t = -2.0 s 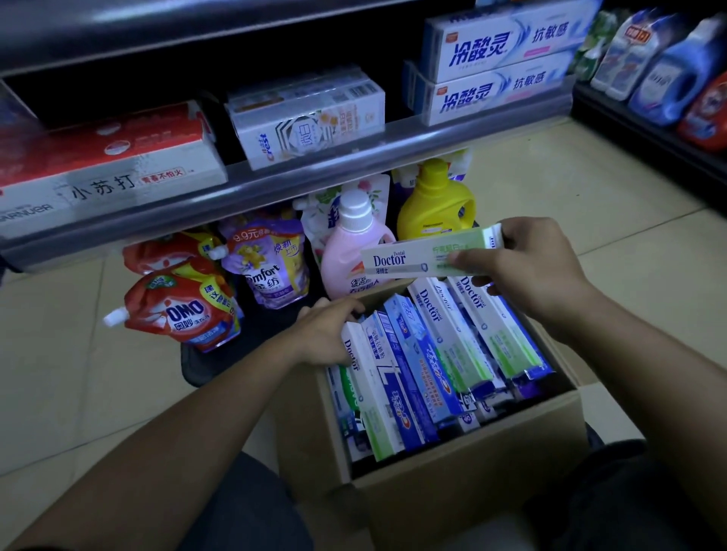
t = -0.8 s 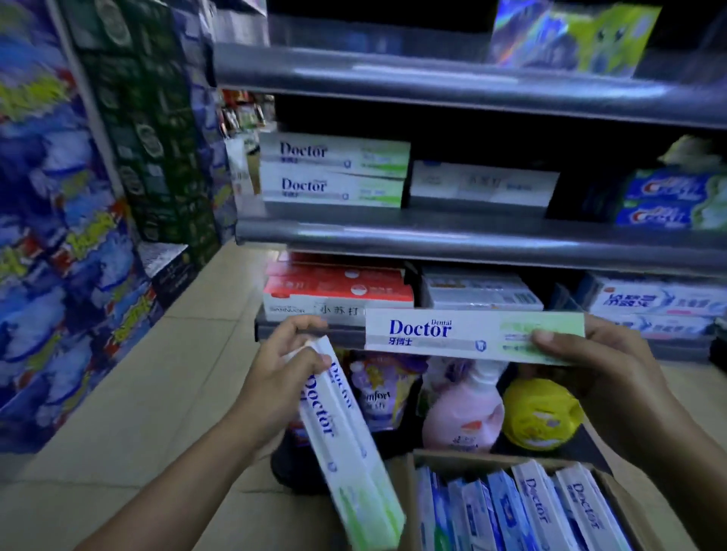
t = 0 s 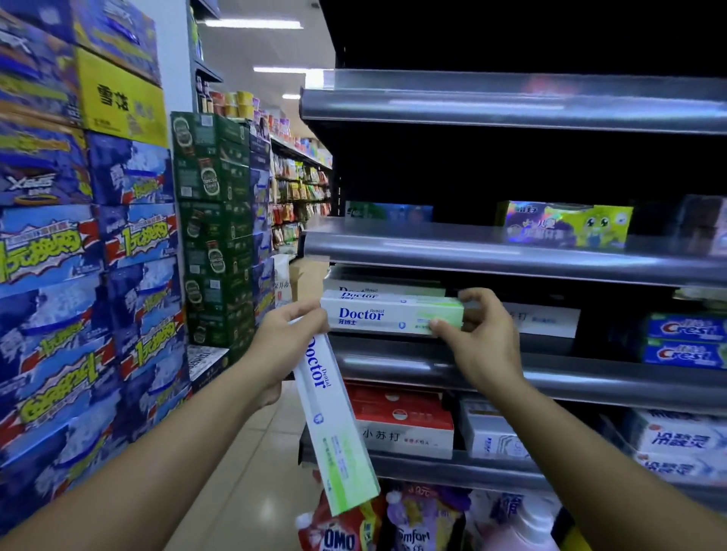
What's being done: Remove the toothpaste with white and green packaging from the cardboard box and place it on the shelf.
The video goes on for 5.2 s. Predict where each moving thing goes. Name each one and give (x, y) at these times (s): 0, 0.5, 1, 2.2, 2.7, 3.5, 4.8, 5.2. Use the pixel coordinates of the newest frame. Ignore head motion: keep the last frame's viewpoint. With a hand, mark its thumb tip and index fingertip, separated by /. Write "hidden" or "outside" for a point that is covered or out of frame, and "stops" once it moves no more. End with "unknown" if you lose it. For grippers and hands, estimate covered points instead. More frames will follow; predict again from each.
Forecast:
white and green Doctor toothpaste box: (392, 314) (380, 329) hidden (380, 327) stops
white and green Doctor toothpaste box: (333, 415) (344, 406) (372, 334) (382, 296) stops
white and green Doctor toothpaste box: outside outside outside outside outside outside outside (518, 444)
left hand: (326, 327)/(334, 314) (323, 330)/(319, 328) (308, 295)/(308, 299) (413, 407)/(414, 392) outside outside outside (419, 485)/(428, 425)
right hand: (431, 317)/(455, 297) (437, 320)/(444, 306) (422, 344)/(443, 324) (571, 399)/(580, 378) outside outside outside (573, 461)/(571, 433)

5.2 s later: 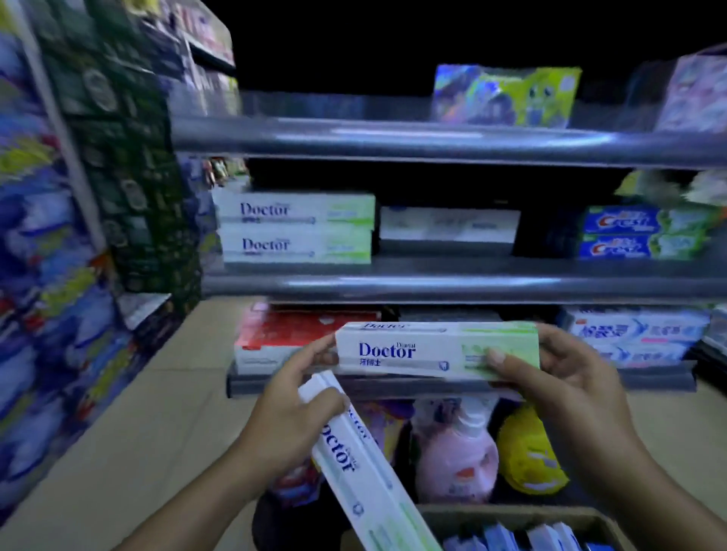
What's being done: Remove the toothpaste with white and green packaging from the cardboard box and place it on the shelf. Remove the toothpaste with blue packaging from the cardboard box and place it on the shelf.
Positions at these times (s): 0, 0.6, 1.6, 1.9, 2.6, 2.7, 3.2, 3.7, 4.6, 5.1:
white and green Doctor toothpaste box: (437, 349) (299, 218) (293, 234) (294, 249) stops
white and green Doctor toothpaste box: (366, 477) (237, 340) (231, 337) (231, 355) (270, 249) (277, 227) (289, 210) hidden hidden hidden
left hand: (337, 403)/(348, 341) (215, 257)/(224, 207) (221, 260)/(240, 221) (231, 271)/(249, 252) (213, 213)/(204, 228) (222, 192)/(210, 214) (242, 212)/(220, 206) (352, 364)/(350, 352) outside outside
right hand: (492, 359)/(496, 333) (349, 222)/(378, 193) (343, 229)/(363, 209) (344, 239)/(360, 228) (349, 272)/(364, 249) (362, 255)/(373, 229) (371, 239)/(374, 191) (468, 372)/(474, 331) outside outside

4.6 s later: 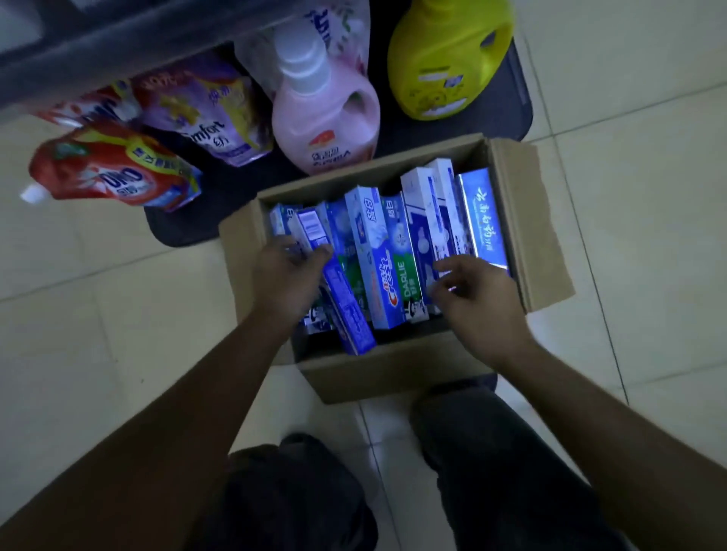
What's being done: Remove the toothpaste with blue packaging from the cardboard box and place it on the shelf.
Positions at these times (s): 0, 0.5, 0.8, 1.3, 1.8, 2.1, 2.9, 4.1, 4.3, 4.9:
blue and white Crest 7 toothpaste box: (332, 281) (343, 311) (441, 286) (537, 272) (574, 250) (559, 251) (642, 201) hidden hidden hidden
blue and white Crest 7 toothpaste box: (425, 227) (425, 227) (425, 227) (425, 227) (425, 227) (426, 228) (353, 271) hidden hidden outside
left hand: (327, 247)/(314, 259) (306, 282)/(319, 279) (358, 289)/(350, 286) (435, 278)/(403, 270) (452, 289)/(408, 297) (458, 273)/(431, 285) (349, 287)/(316, 283) unknown
right hand: (431, 288)/(432, 271) (401, 388)/(398, 344) (499, 332)/(489, 328) (593, 300)/(592, 297) (639, 292)/(628, 283) (628, 291)/(611, 282) outside unknown

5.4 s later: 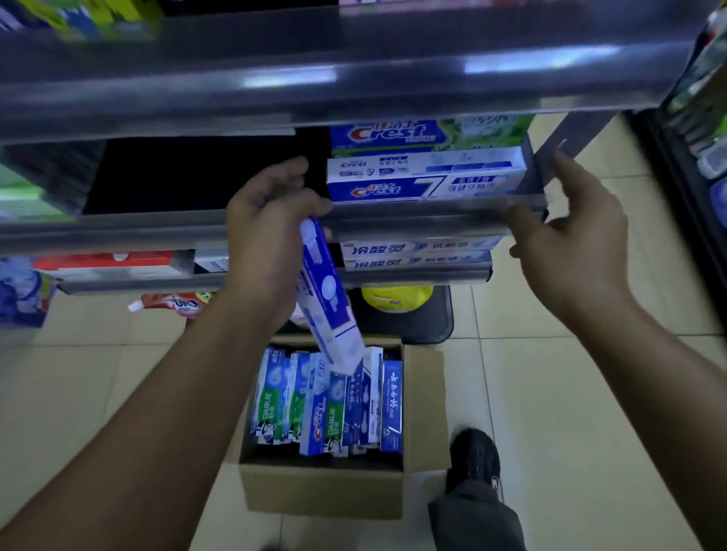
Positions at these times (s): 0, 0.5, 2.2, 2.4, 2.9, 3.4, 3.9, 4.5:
blue and white Crest 7 toothpaste box: (327, 295) (338, 306) hidden hidden hidden hidden hidden hidden
blue and white Crest 7 toothpaste box: (371, 395) (371, 395) (371, 395) (371, 395) (361, 399) (362, 441) (375, 423) (342, 392)
light blue Crest toothpaste box: (315, 404) (315, 404) (315, 404) (315, 404) (315, 404) (315, 404) (310, 395) (229, 474)
left hand: (317, 208)/(314, 177) (254, 258)/(260, 270) (354, 424)/(341, 410) (372, 428)/(347, 415) (368, 436)/(355, 434) (345, 489)/(334, 470) (308, 438)/(294, 441) (212, 443)/(219, 415)
right hand: (512, 199)/(533, 153) (422, 340)/(433, 308) (397, 397)/(400, 359) (401, 427)/(405, 391) (401, 450)/(399, 426) (393, 405)/(396, 401) (405, 398)/(407, 388) (358, 419)/(371, 387)

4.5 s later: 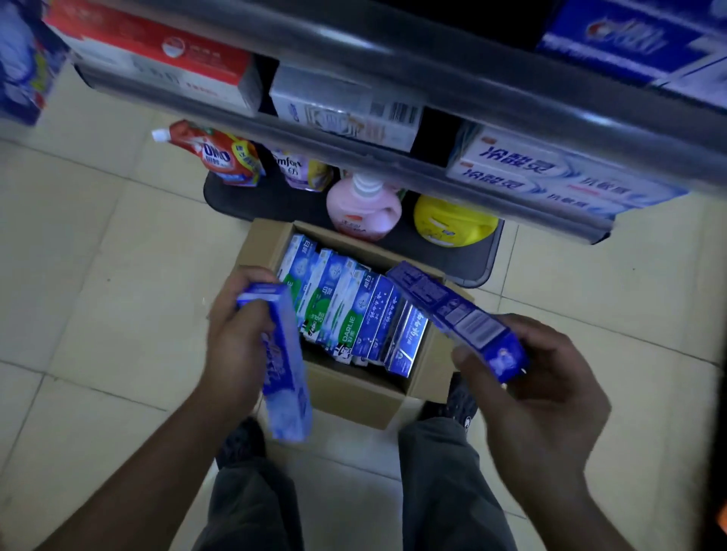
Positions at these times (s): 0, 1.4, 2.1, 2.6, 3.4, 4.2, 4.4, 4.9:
blue and white Crest 7 toothpaste box: (458, 320) (615, 202) outside (695, 86) (695, 86) (695, 86) hidden hidden
light blue Crest toothpaste box: (281, 361) (467, 346) (449, 196) (468, 177) (574, 201) (710, 48) hidden hidden
left hand: (267, 323)/(281, 295) (584, 237)/(551, 188) (635, 5)/outside outside (536, 151)/(542, 127) (449, 84)/(443, 34) (312, 273)/(302, 254) (335, 343)/(320, 328)
right hand: (457, 354)/(497, 326) (694, 341)/(715, 278) outside outside outside outside (533, 311)/(591, 279) (369, 400)/(386, 377)

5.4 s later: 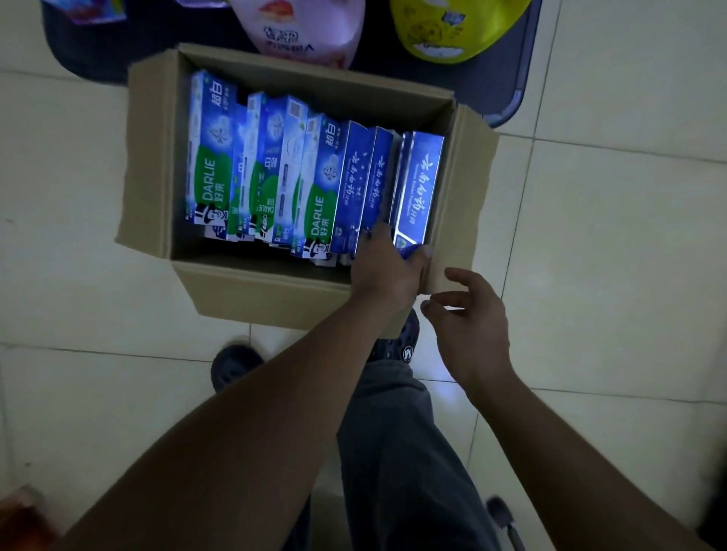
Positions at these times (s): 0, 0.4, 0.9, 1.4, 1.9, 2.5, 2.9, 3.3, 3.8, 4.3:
blue Yunnan Baiyao toothpaste box: (418, 193) (428, 222) (490, 263) (493, 264) (478, 230) hidden hidden hidden hidden hidden
blue Yunnan Baiyao toothpaste box: hidden (402, 188) (402, 187) (383, 186) (330, 238) hidden hidden hidden hidden hidden
left hand: (426, 245)/(390, 232) (420, 273)/(425, 275) (412, 238)/(384, 227) (408, 250)/(386, 235) (363, 387)/(358, 314) unknown
right hand: (426, 298)/(444, 270) (427, 279)/(419, 283) (495, 328)/(489, 316) (507, 336)/(495, 321) (548, 412)/(529, 346) unknown

